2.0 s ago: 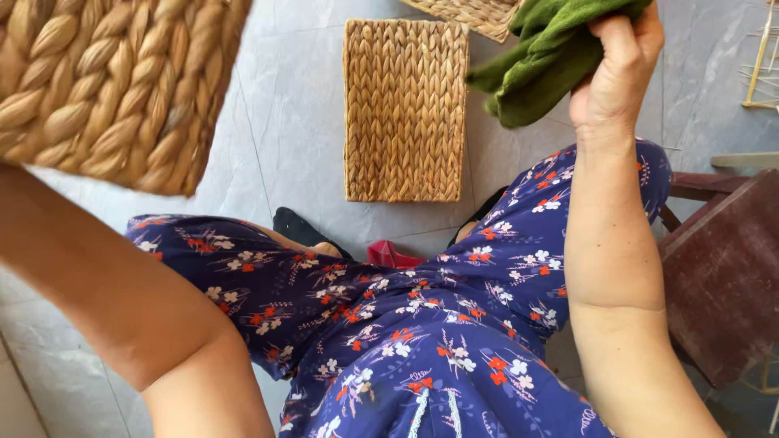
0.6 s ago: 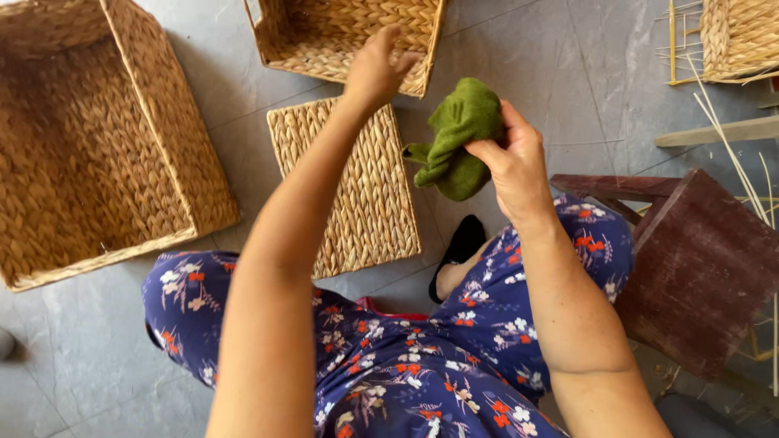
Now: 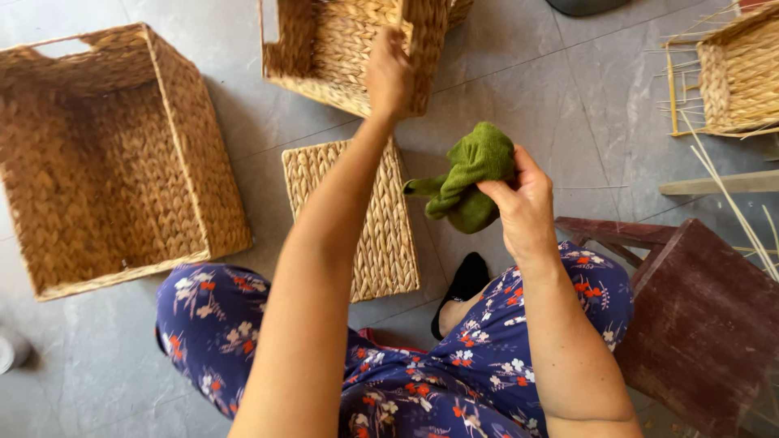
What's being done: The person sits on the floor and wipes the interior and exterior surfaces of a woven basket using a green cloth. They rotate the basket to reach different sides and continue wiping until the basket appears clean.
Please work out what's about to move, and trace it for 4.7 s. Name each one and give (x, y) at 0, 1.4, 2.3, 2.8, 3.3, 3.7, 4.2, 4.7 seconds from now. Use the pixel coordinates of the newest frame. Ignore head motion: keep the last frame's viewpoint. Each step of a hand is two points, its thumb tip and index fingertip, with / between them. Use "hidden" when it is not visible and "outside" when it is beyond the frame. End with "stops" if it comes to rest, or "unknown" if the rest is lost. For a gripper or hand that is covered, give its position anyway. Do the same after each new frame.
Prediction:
small woven basket with handle cutouts: (351, 51) (307, 433) outside outside (328, 398) (335, 381) (331, 375) (308, 397)
green cloth: (470, 178) (588, 270) (399, 307) (287, 322) (477, 290) (364, 300) (394, 292) (405, 304)
left hand: (397, 30)/(403, 27) (268, 235)/(271, 243) (244, 239)/(262, 255) (223, 231)/(258, 250) (225, 239)/(266, 246) (215, 237)/(255, 251) (224, 243)/(265, 251) (225, 242)/(262, 249)
right hand: (478, 179)/(482, 144) (650, 267)/(669, 213) (404, 327)/(366, 322) (286, 361)/(238, 350) (463, 290)/(449, 272) (319, 340)/(290, 330) (387, 333)/(356, 325) (371, 362)/(337, 348)

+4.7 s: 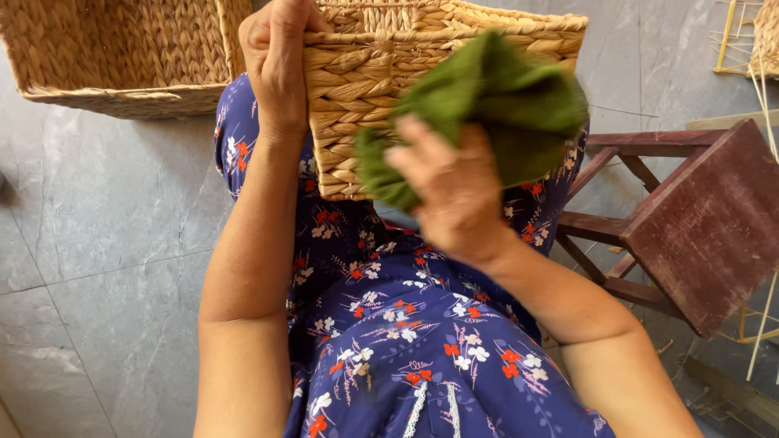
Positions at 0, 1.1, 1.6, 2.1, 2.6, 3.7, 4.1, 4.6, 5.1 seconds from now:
small woven basket with handle cutouts: (432, 91) (422, 95) (444, 92) (429, 103) (431, 92) (435, 94) (416, 100) (418, 102) (438, 89)
green cloth: (481, 112) (531, 88) (343, 91) (547, 114) (337, 146) (440, 130) (531, 104) (498, 101) (404, 139)
left hand: outside/(319, 39) outside/(315, 43) outside/(308, 52) (278, 4)/(319, 47) outside/(310, 40) (287, 2)/(312, 64) outside/(311, 49) (294, 2)/(305, 60) (292, 1)/(311, 44)
right hand: (421, 187)/(400, 150) (485, 112)/(466, 66) (305, 166)/(259, 136) (513, 152)/(508, 129) (329, 212)/(301, 198) (425, 176)/(406, 157) (505, 125)/(514, 98) (496, 148)/(470, 123) (383, 195)/(355, 188)

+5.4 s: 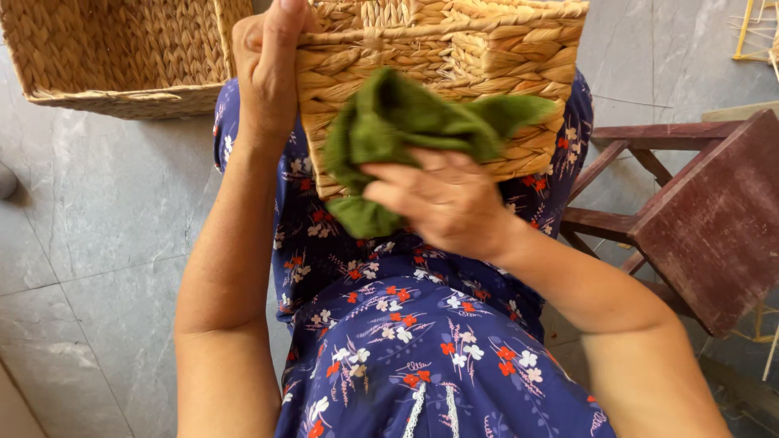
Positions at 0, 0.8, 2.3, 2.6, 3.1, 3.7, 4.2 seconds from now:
small woven basket with handle cutouts: (436, 83) (433, 82) (409, 100) (420, 98) (426, 94) (417, 92) (410, 98)
green cloth: (408, 136) (338, 120) (521, 97) (514, 112) (452, 133) (423, 137) (502, 120)
left hand: outside/(302, 46) outside/(291, 49) outside/(299, 50) (273, 5)/(302, 44) outside/(298, 52) outside/(291, 56) outside/(298, 62)
right hand: (410, 193)/(378, 191) (327, 185)/(290, 158) (516, 143)/(488, 119) (481, 164)/(463, 142) (438, 181)/(414, 178) (382, 193)/(358, 181) (481, 161)/(458, 152)

